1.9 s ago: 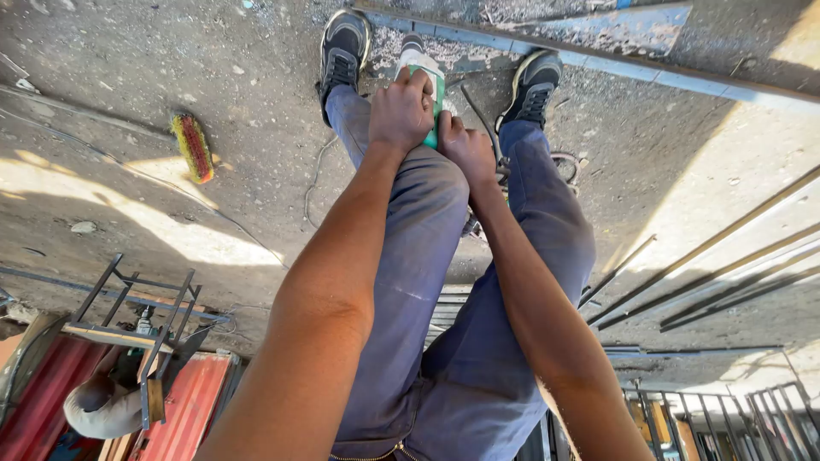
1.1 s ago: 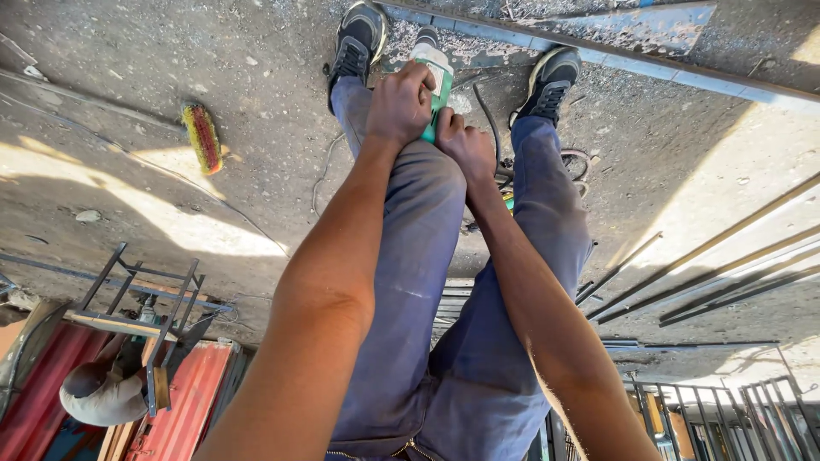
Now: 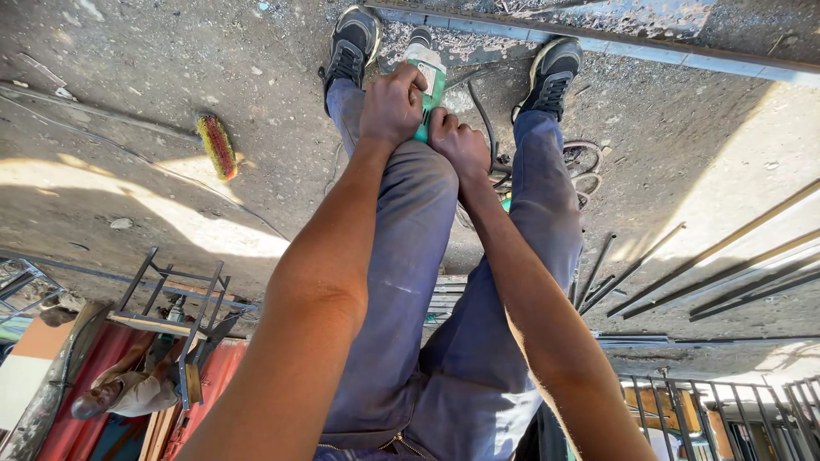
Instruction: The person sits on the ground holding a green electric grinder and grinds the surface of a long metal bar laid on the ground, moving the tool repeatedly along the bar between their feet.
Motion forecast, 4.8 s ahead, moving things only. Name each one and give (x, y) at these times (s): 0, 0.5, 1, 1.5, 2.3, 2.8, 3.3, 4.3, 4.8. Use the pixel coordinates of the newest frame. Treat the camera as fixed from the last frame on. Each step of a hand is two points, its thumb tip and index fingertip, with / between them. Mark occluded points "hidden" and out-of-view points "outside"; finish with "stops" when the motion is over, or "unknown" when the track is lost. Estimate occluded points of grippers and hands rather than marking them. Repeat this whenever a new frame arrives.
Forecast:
green and silver electric power tool: (425, 85) (427, 84) (427, 84) (427, 84) (427, 84) (426, 85) (427, 95) (478, 113) (476, 105)
left hand: (410, 91)/(420, 88) (412, 89)/(422, 88) (413, 88)/(422, 88) (411, 89)/(421, 88) (411, 91)/(421, 89) (409, 91)/(419, 87) (414, 92)/(419, 90) (492, 115)/(465, 89) (486, 103)/(458, 79)
right hand: (443, 121)/(446, 121) (447, 120)/(447, 121) (445, 122)/(447, 124) (446, 120)/(447, 122) (448, 120)/(448, 122) (446, 116)/(447, 120) (452, 131)/(447, 122) (483, 176)/(498, 151) (484, 163)/(499, 136)

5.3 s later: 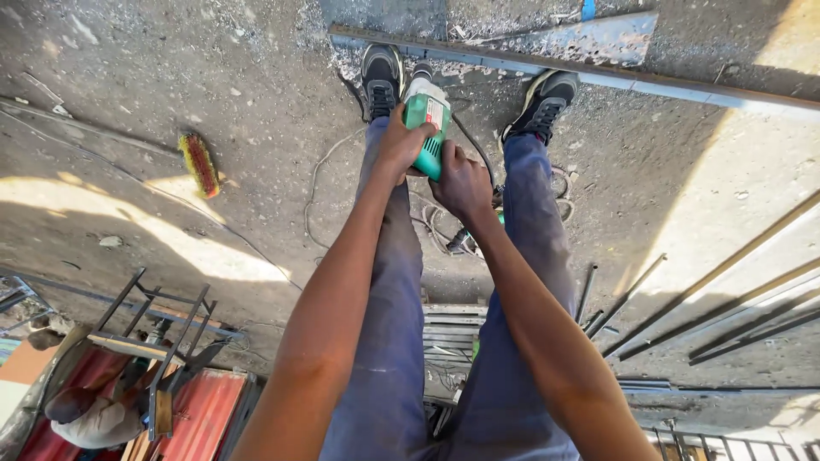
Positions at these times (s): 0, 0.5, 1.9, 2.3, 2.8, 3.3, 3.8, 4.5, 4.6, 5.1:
left hand: (434, 125)/(403, 105) (429, 126)/(402, 106) (431, 128)/(404, 102) (433, 127)/(404, 100) (432, 124)/(402, 98) (426, 124)/(416, 104) (433, 130)/(437, 122) (420, 127)/(424, 124) stops
right hand: (435, 177)/(447, 152) (431, 181)/(442, 157) (430, 181)/(438, 155) (428, 182)/(439, 154) (430, 180)/(441, 153) (431, 171)/(434, 153) (443, 161)/(445, 152) (436, 155)/(436, 148) stops

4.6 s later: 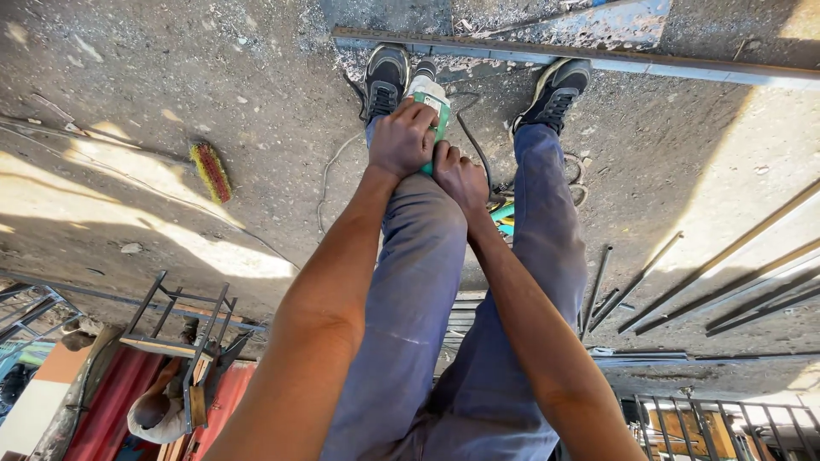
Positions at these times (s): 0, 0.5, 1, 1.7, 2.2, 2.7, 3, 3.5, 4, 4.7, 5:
green and silver electric power tool: (429, 113) (427, 112) (428, 112) (431, 107) (430, 108) (431, 106) (431, 107) (429, 108) (430, 136) (488, 145) (483, 135)
left hand: (429, 129)/(433, 126) (428, 127)/(431, 127) (429, 126)/(431, 124) (430, 119)/(431, 119) (430, 122)/(431, 119) (427, 120)/(431, 116) (427, 119)/(433, 116) (425, 117)/(430, 114) (419, 120)/(417, 110) (519, 147)/(481, 128) (505, 135)/(475, 116)
right hand: (447, 158)/(448, 152) (446, 158)/(446, 151) (446, 158)/(446, 153) (447, 154)/(445, 150) (448, 154)/(446, 147) (448, 152)/(446, 147) (450, 151)/(447, 144) (455, 143)/(449, 141) (444, 179)/(448, 165) (495, 199)/(507, 177) (490, 193)/(506, 164)

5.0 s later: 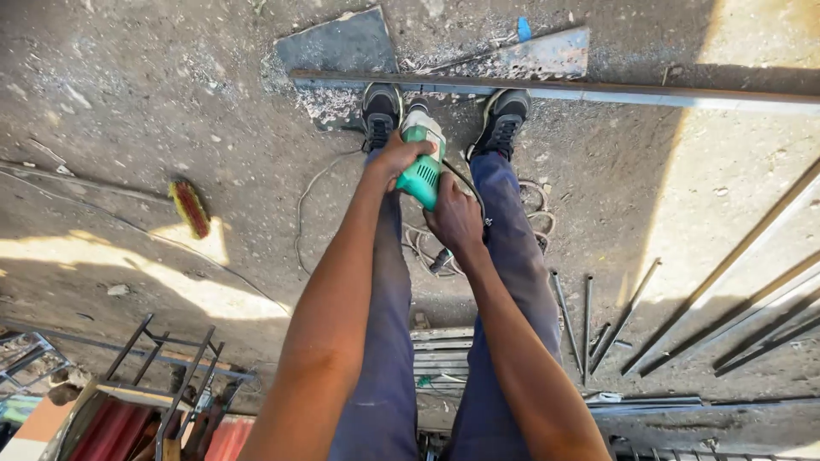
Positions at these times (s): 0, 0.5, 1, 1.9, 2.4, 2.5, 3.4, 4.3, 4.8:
left hand: (437, 152)/(414, 139) (436, 151)/(408, 133) (431, 154)/(407, 136) (436, 152)/(412, 135) (438, 151)/(415, 138) (437, 151)/(415, 137) (434, 150)/(413, 138) (428, 147)/(407, 131) (410, 146)/(391, 127)
right hand: (432, 210)/(445, 182) (428, 209)/(442, 166) (425, 209)/(439, 166) (431, 209)/(444, 165) (434, 208)/(445, 164) (435, 207)/(445, 163) (429, 207)/(440, 162) (425, 206)/(440, 160) (421, 207)/(433, 164)

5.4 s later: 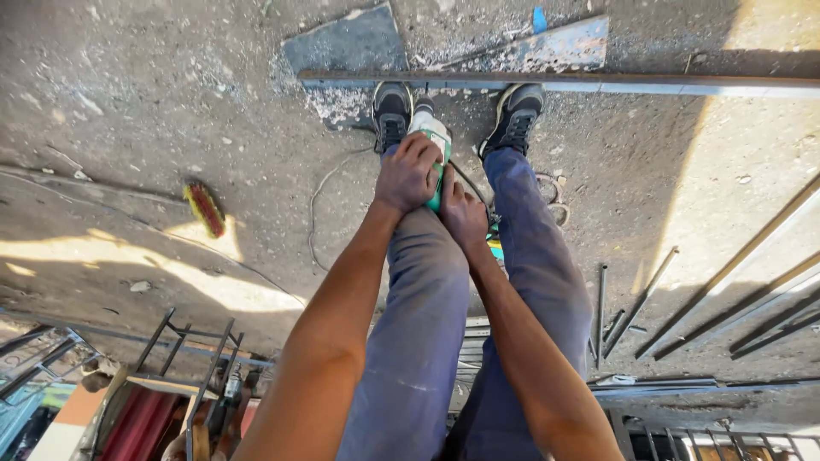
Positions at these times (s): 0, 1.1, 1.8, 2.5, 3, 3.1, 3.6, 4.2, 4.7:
left hand: (433, 164)/(438, 162) (427, 158)/(428, 158) (421, 157)/(427, 157) (423, 156)/(428, 156) (421, 151)/(428, 151) stops
right hand: (450, 197)/(452, 164) (434, 192)/(443, 161) (441, 191)/(441, 161) (441, 190)/(443, 159) stops

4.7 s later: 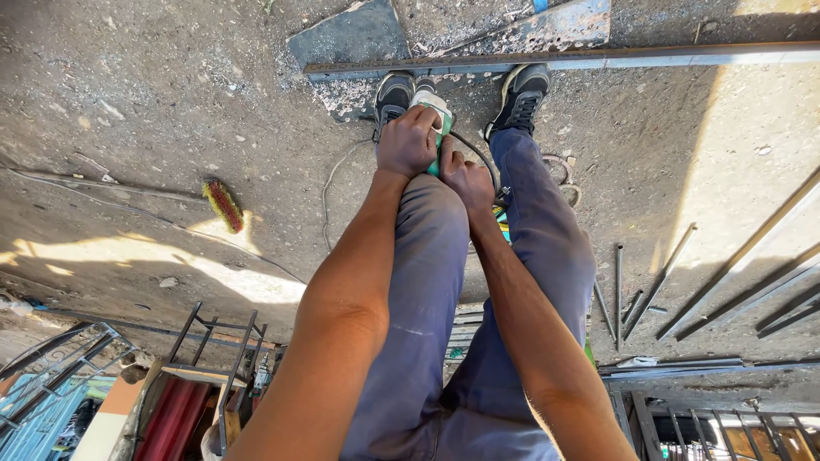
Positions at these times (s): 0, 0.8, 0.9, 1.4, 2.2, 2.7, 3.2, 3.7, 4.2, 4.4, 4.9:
green and silver electric power tool: (432, 125) (432, 126) (434, 126) (433, 125) (466, 164) (473, 149) (477, 141) stops
left hand: (429, 131)/(434, 129) (431, 129)/(436, 129) (431, 131)/(436, 129) (432, 125)/(434, 124) (475, 151)/(458, 148) (484, 155)/(458, 140) (491, 140)/(459, 129) (488, 139)/(465, 130) (490, 141)/(466, 130) (491, 144)/(462, 132) (482, 142)/(460, 124)
right hand: (449, 167)/(451, 135) (452, 166)/(451, 137) (455, 165)/(451, 136) (462, 155)/(446, 132) (472, 212)/(490, 170) (481, 200)/(497, 154) (490, 197)/(502, 148) (490, 195)/(503, 146) (487, 195)/(502, 147) stops

